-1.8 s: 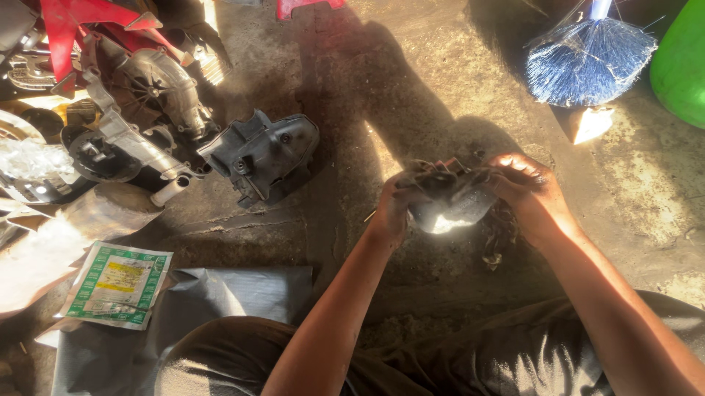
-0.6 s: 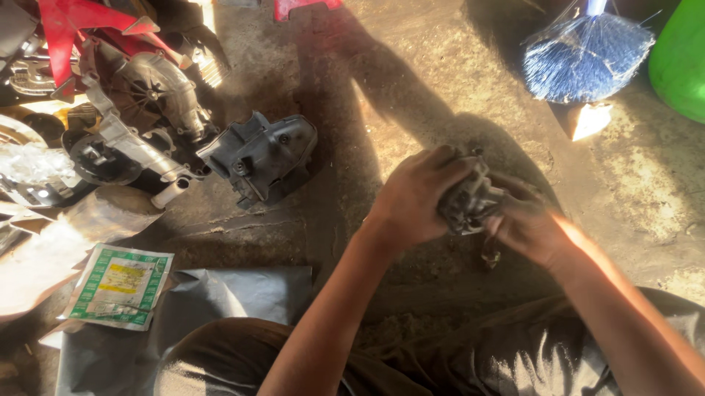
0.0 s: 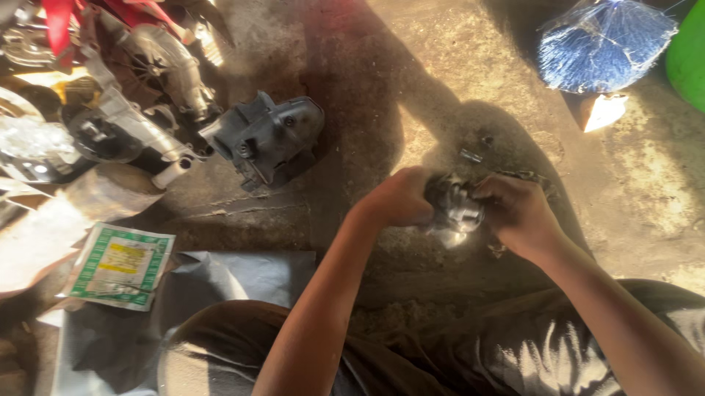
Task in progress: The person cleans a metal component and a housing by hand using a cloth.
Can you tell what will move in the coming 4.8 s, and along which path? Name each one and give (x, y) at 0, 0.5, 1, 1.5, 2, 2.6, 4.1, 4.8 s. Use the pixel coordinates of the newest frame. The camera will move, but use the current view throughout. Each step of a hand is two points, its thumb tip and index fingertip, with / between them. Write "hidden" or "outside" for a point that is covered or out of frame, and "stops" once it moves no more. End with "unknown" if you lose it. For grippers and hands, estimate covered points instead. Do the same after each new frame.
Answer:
dirty grey cloth: (446, 209) (463, 200) (452, 202) (444, 202) (428, 198) (459, 185) (462, 179) (484, 198)
cylindrical metal housing: (465, 205) (483, 204) (471, 200) (463, 202) (457, 189) (481, 181) (484, 173) (495, 191)
left hand: (442, 228)/(448, 204) (466, 212)/(470, 185) (438, 216)/(456, 189) (425, 216)/(441, 200) (417, 213)/(436, 193) (450, 201)/(450, 178) (465, 197)/(453, 165) (483, 205)/(479, 161)
right hand: (476, 196)/(477, 198) (486, 203)/(483, 205) (481, 202)/(478, 201) (472, 207)/(472, 204) (474, 196)/(466, 188) (474, 195)/(474, 168) (477, 194)/(476, 161) (490, 162)/(471, 157)

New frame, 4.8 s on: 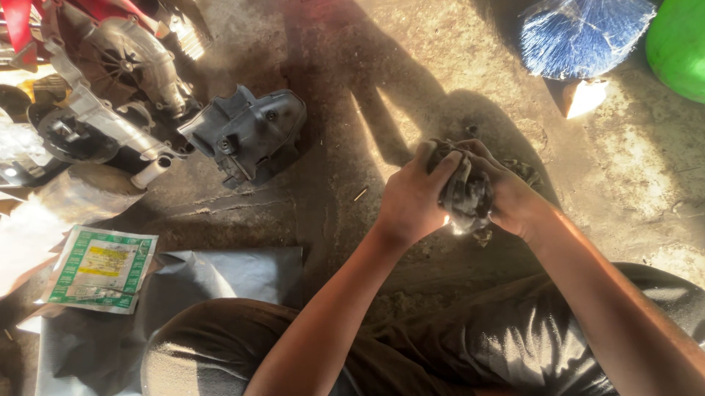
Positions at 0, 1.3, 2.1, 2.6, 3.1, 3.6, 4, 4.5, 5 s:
dirty grey cloth: (465, 189) (425, 193) (447, 173) (427, 170) (433, 169) (429, 175) (410, 177) (435, 174) (422, 177)
cylindrical metal housing: (476, 181) (452, 183) (474, 166) (468, 163) (472, 163) (456, 170) (436, 172) (471, 159) (452, 173)
left hand: (464, 197)/(458, 152) (423, 157)/(437, 172) (467, 200)/(447, 142) (401, 152)/(428, 142) (434, 157)/(448, 148) (421, 155)/(434, 155) (399, 155)/(407, 162) (426, 158)/(441, 141) (417, 159)/(425, 144)
right hand: (470, 153)/(451, 148) (444, 203)/(446, 179) (475, 161)/(458, 142) (479, 155)/(470, 140) (490, 147)/(480, 146) (469, 160)/(459, 158) (455, 173)/(445, 170) (501, 141)/(499, 132) (464, 157)/(454, 155)

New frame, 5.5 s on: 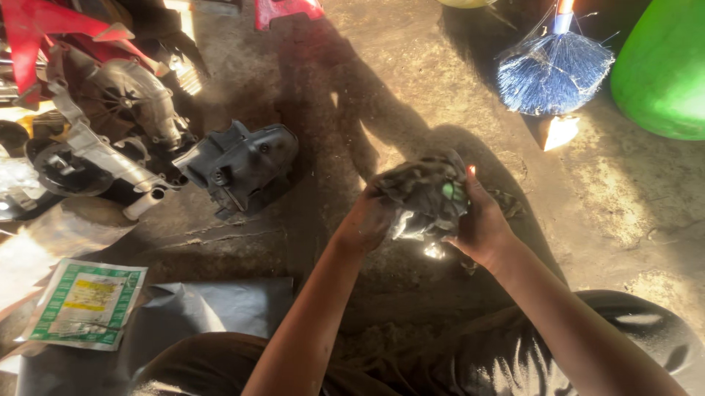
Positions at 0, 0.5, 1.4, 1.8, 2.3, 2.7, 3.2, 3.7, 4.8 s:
dirty grey cloth: (424, 194) (371, 144) (420, 192) (425, 212) (419, 218) (427, 226) (409, 210) (405, 210) (437, 195)
cylindrical metal housing: (452, 198) (469, 185) (462, 195) (446, 215) (442, 216) (453, 211) (470, 189) (484, 177) (518, 176)
left hand: (417, 193)/(432, 172) (341, 148)/(357, 134) (439, 205)/(430, 183) (428, 228)/(424, 206) (421, 227)/(425, 204) (431, 231)/(434, 200) (399, 177)/(415, 178) (400, 173)/(419, 172) (440, 203)/(445, 162)
right hand: (474, 167)/(432, 175) (493, 162)/(447, 168) (484, 182)/(463, 179) (454, 190)/(439, 198) (450, 191)/(439, 201) (454, 187)/(443, 195) (479, 175)/(450, 181) (493, 162)/(466, 169) (488, 154)/(466, 165)

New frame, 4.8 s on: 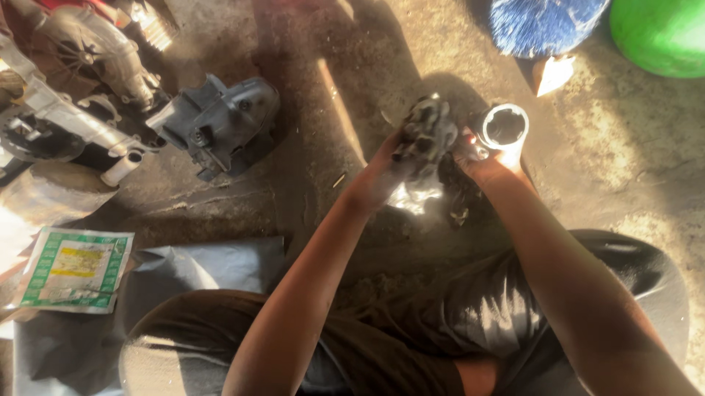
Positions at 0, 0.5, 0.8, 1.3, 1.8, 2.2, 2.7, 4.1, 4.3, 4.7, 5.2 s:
dirty grey cloth: (422, 148) (441, 146) (428, 150) (416, 172) (416, 158) (423, 171) (411, 164) (424, 163) (471, 165) (483, 153) (441, 179)
cylindrical metal housing: (503, 128) (459, 144) (445, 151) (434, 152) (435, 150) (434, 158) (453, 149) (528, 108) (518, 114) (497, 124) (446, 146)
left hand: (425, 156)/(430, 114) (452, 155)/(436, 144) (435, 165)/(426, 136) (427, 161)/(411, 134) (428, 174)/(412, 136) (415, 174)/(406, 153) (405, 146)/(416, 126) (408, 132)/(429, 133) (479, 142)/(491, 156) (477, 129)/(473, 164) (435, 161)/(429, 169)
right hand: (474, 106)/(451, 118) (455, 117)/(439, 127) (447, 120)/(434, 130) (441, 126)/(424, 133) (440, 126)/(425, 133) (432, 132)/(422, 136) (466, 127)/(442, 126) (541, 95)/(504, 97) (517, 110)/(484, 109) (484, 118)/(463, 116) (453, 121)/(437, 127)

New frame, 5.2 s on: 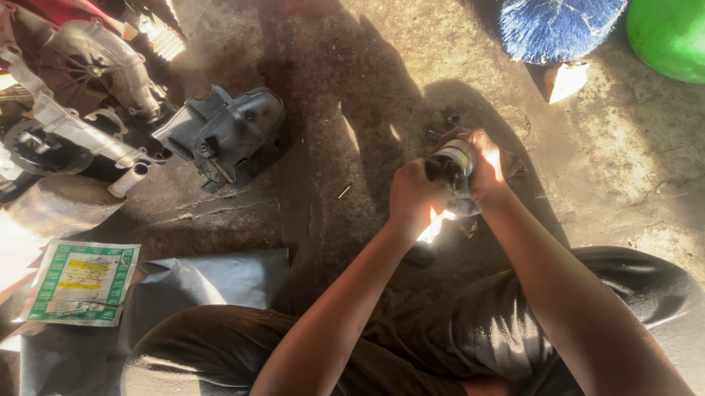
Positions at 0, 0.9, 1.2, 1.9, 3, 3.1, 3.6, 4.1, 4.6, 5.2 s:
dirty grey cloth: (449, 195) (447, 195) (445, 188) (452, 189) (445, 187) (444, 184) (432, 183) (427, 203) (425, 206) (428, 189)
cylindrical metal housing: (455, 160) (451, 159) (456, 155) (491, 145) (498, 140) (495, 141) (449, 159) (429, 163) (434, 166) (460, 152)
left hand: (444, 176)/(438, 184) (438, 187)/(438, 172) (442, 183)/(450, 171) (464, 174)/(466, 166) (457, 167)/(460, 158) (458, 159)/(455, 161) (428, 175)/(417, 164) (409, 166)/(423, 163) (431, 173)/(441, 168) (437, 154)/(446, 168)
right hand: (461, 135)/(446, 140) (462, 126)/(449, 133) (466, 125)/(456, 129) (492, 127)/(467, 140) (485, 124)/(453, 131) (488, 123)/(456, 128) (460, 134)/(445, 135) (447, 133)/(429, 143) (451, 137)/(435, 142) (484, 125)/(471, 126)

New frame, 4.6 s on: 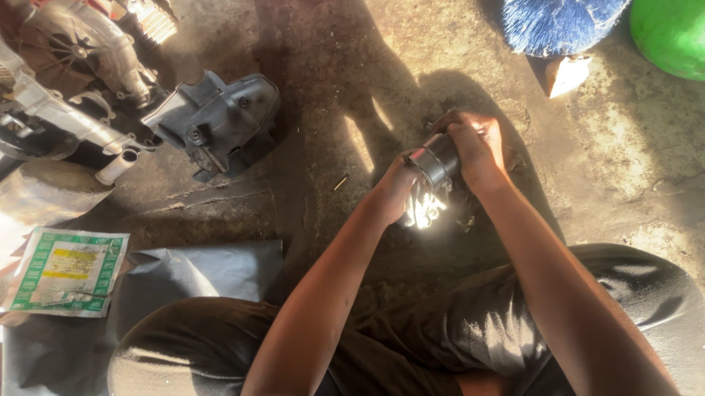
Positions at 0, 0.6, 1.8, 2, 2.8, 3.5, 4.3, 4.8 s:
dirty grey cloth: (424, 200) (428, 183) (391, 142) (387, 164) (426, 185) (438, 169) (383, 179) (395, 171)
cylindrical metal housing: (435, 160) (461, 146) (504, 130) (502, 132) (461, 146) (469, 147) (473, 142) (478, 138)
left hand: (431, 167)/(441, 162) (440, 148)/(448, 162) (402, 134)/(393, 119) (392, 132)/(388, 112) (431, 144)/(446, 146) (430, 159)/(433, 157) (389, 126)/(369, 131) (411, 107)/(401, 128)
right hand: (454, 131)/(437, 136) (487, 120)/(473, 121) (513, 111)/(489, 118) (512, 113)/(489, 121) (486, 127)/(467, 126) (501, 127)/(473, 126) (508, 125)/(491, 123) (506, 125)/(473, 116)

